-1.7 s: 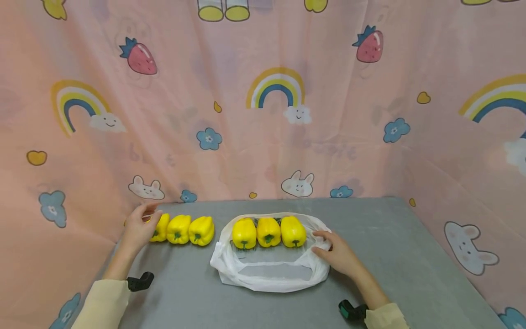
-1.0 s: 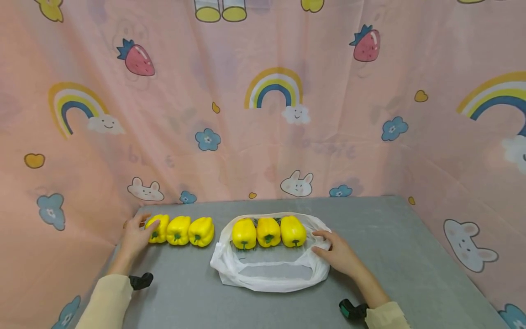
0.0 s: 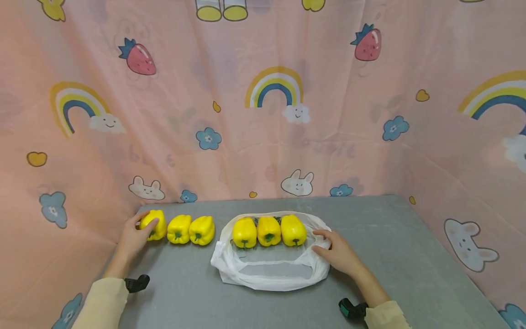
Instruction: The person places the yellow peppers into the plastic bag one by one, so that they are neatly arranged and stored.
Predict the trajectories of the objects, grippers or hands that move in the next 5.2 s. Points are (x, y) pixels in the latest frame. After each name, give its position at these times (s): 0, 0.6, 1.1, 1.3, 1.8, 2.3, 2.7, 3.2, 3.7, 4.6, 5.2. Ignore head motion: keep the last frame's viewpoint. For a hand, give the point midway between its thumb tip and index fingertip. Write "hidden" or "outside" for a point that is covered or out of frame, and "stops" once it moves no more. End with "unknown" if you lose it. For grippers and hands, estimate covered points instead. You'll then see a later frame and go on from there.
yellow bell pepper: (154, 225) (159, 216) (177, 211) (183, 211) (198, 213) (213, 217) (224, 223) (238, 226) (248, 231) (269, 247) (282, 252)
left hand: (162, 213) (168, 205) (186, 203) (193, 204) (207, 206) (222, 210) (233, 214) (248, 219) (258, 222) (279, 237) (292, 241)

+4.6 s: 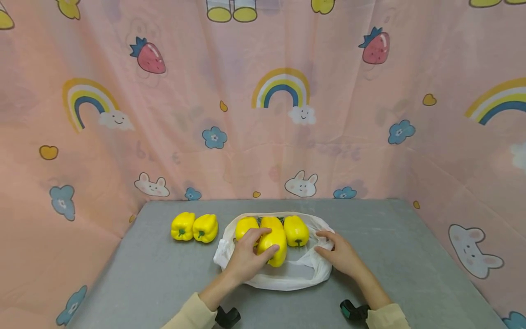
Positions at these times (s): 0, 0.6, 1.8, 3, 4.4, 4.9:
yellow bell pepper: (272, 247) (285, 252) (297, 261) (301, 262) stops
left hand: (283, 237) (295, 241) (305, 251) (297, 251) (230, 226) (213, 219)

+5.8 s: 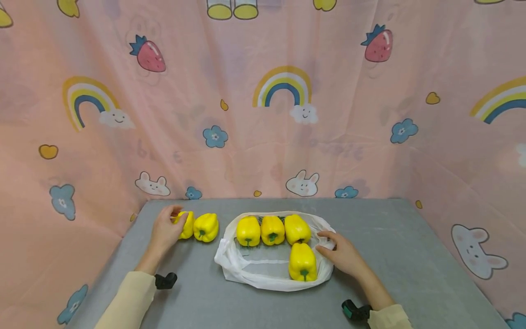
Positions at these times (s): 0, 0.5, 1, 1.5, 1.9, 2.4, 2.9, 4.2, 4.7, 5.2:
yellow bell pepper: (183, 225) (183, 225) (183, 225) (184, 225) (183, 225) (180, 222) (183, 218) (215, 218) (233, 224) (249, 238)
left hand: (194, 211) (191, 214) (190, 215) (194, 216) (194, 216) (191, 213) (194, 209) (227, 213) (246, 220) (261, 233)

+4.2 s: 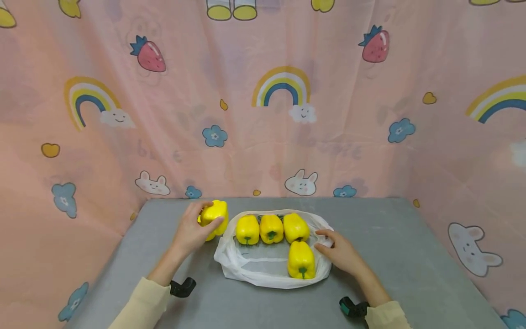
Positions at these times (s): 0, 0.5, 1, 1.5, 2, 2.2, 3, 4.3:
yellow bell pepper: (215, 217) (232, 222) (248, 236) (258, 248) (264, 256) (266, 258) (273, 262) (276, 259)
left hand: (227, 211) (245, 218) (260, 231) (271, 242) (276, 249) (278, 250) (282, 254) (269, 240)

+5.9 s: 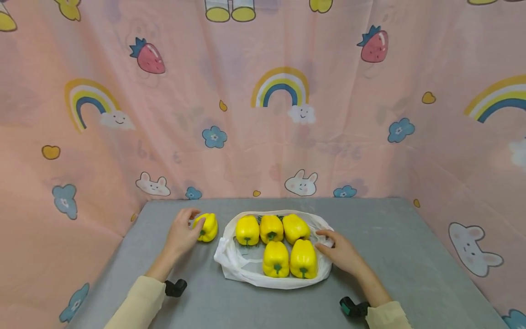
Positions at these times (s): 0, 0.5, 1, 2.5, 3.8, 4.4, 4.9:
yellow bell pepper: (206, 227) (206, 227) (206, 228) (206, 225) (222, 222) (235, 233) (242, 243)
left hand: (211, 215) (211, 218) (214, 221) (215, 220) (233, 220) (245, 230) (252, 239)

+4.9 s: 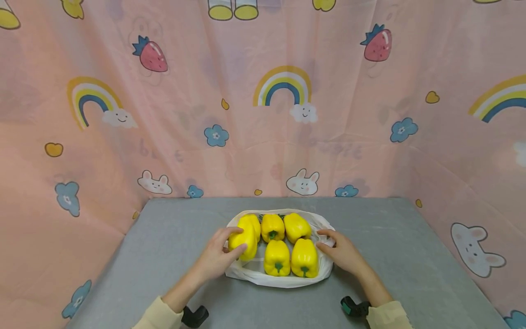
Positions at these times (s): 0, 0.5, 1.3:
yellow bell pepper: (243, 242) (246, 251) (249, 254)
left hand: (253, 238) (257, 245) (260, 249)

